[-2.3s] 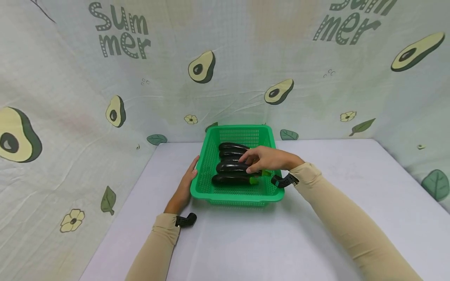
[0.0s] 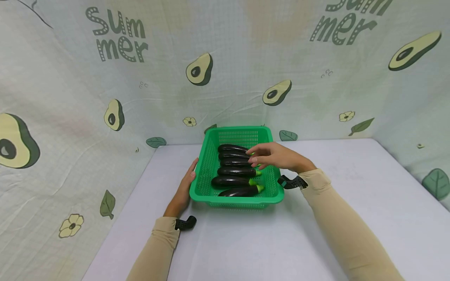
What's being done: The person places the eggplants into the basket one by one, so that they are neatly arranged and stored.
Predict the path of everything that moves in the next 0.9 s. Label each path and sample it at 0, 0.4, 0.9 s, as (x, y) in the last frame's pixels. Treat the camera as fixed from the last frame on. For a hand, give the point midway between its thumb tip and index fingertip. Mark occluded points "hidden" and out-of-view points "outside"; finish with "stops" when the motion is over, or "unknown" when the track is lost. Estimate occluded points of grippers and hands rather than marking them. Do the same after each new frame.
right hand: (251, 159) (275, 152) (286, 158)

